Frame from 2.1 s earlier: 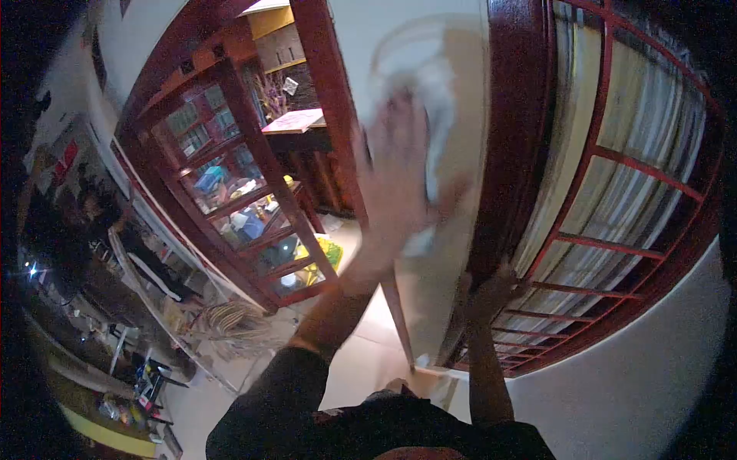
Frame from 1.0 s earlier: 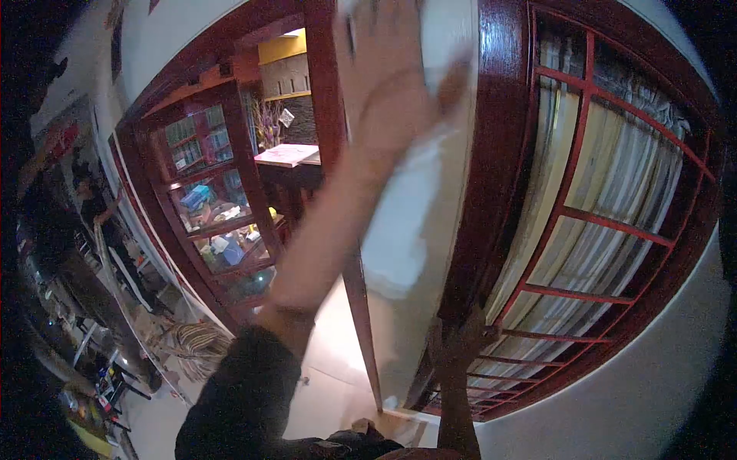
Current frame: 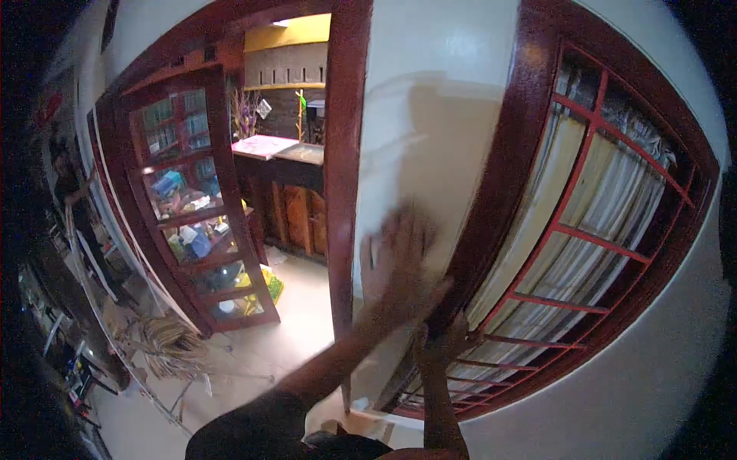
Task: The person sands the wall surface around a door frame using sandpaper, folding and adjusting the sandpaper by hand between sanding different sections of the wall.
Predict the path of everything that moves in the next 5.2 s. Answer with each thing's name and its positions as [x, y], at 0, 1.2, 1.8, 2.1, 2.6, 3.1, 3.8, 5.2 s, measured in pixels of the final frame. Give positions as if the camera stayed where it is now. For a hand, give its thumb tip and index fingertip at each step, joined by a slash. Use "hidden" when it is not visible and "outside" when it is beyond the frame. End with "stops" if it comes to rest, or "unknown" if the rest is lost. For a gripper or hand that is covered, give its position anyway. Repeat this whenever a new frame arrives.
folded piece of sandpaper: [405, 228] [407, 239] [405, 177] [399, 257] [393, 194] [395, 138] [417, 265] [377, 310]
left hand: [443, 274]/[412, 221] [438, 282]/[411, 235] [451, 238]/[416, 179] [438, 287]/[410, 244] [436, 249]/[400, 196] [444, 209]/[402, 141] [450, 295]/[432, 249] [404, 335]/[393, 301]
right hand: [424, 319]/[456, 308] [421, 330]/[458, 318] [434, 327]/[459, 318] [422, 328]/[458, 316] [428, 334]/[461, 322] [425, 335]/[458, 323] [426, 324]/[456, 317] [419, 329]/[454, 314]

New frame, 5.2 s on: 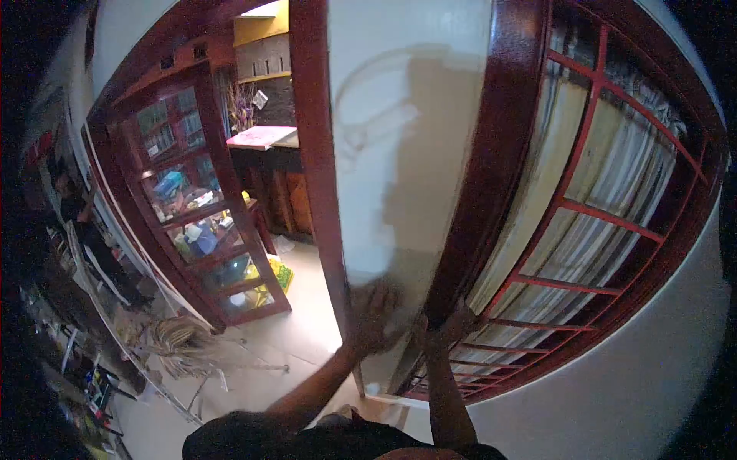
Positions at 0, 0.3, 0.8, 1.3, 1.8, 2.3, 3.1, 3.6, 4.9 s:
folded piece of sandpaper: [375, 297] [379, 177] [371, 348] [381, 369] [393, 339] [388, 334] [376, 322] [379, 321] [407, 321]
left hand: [405, 322]/[392, 287] [394, 224]/[389, 187] [356, 351]/[359, 345] [367, 368]/[370, 362] [348, 284]/[311, 253] [351, 271]/[326, 229] [347, 266]/[327, 232] [352, 267]/[329, 232] [360, 263]/[342, 217]
right hand: [421, 316]/[456, 299] [425, 314]/[462, 298] [426, 314]/[462, 298] [389, 375]/[393, 359] [387, 341]/[400, 330] [384, 336]/[393, 327] [369, 322]/[378, 313] [371, 320]/[382, 314] [399, 321]/[410, 310]

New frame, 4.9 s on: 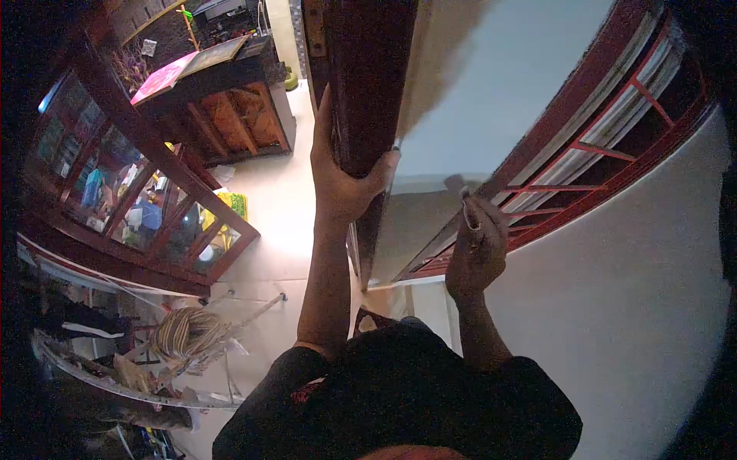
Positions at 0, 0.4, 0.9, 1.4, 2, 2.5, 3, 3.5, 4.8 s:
folded piece of sandpaper: [472, 215] [444, 178] [434, 182] [442, 182] [426, 182] hidden hidden hidden hidden
left hand: [395, 156]/[335, 102] [407, 180]/[335, 112] [381, 160]/[327, 112] [372, 163]/[317, 130] [370, 179]/[324, 168] [365, 190]/[326, 170] [359, 187]/[326, 171] [363, 190]/[330, 173] [361, 189]/[334, 172]
right hand: [465, 218]/[470, 200] [402, 190]/[437, 156] [393, 193]/[426, 159] [418, 199]/[414, 188] [408, 206]/[405, 189] [405, 208]/[412, 191] [409, 216]/[409, 195] [412, 209]/[417, 197] [414, 208]/[423, 195]

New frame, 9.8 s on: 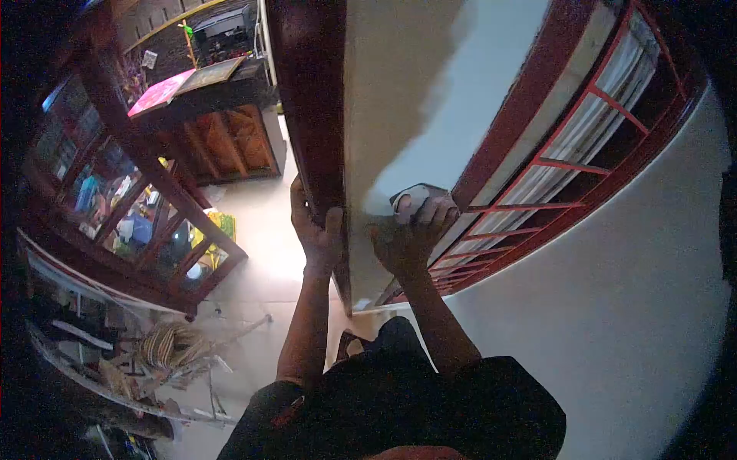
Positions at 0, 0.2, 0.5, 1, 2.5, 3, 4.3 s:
folded piece of sandpaper: [419, 202] [422, 201] [428, 200] [418, 204] [406, 169] [395, 151] [391, 223]
left hand: [336, 208]/[312, 177] [331, 237]/[293, 206] [454, 393]/[471, 378] [451, 458]/[469, 445] [321, 198]/[300, 152] [306, 202]/[304, 153] [309, 194]/[300, 154]
right hand: [367, 224]/[400, 196] [367, 224]/[404, 195] [363, 231]/[391, 202] [361, 226]/[395, 190] [344, 221]/[368, 172] [323, 227]/[359, 149] [353, 243]/[371, 208]

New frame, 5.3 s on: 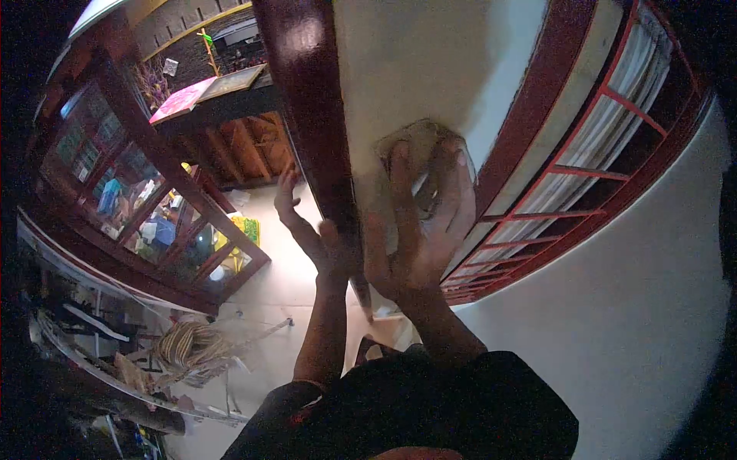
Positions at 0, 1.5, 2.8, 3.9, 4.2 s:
folded piece of sandpaper: [421, 163] [407, 148] [466, 90] [432, 135] [455, 113]
left hand: [339, 204]/[290, 175] [395, 164]/[273, 114] [378, 171]/[300, 113] [326, 162]/[296, 119] [331, 159]/[299, 118]
right hand: [372, 211]/[402, 151] [427, 156]/[555, 140] [376, 177]/[462, 98] [383, 209]/[395, 154] [388, 193]/[405, 139]

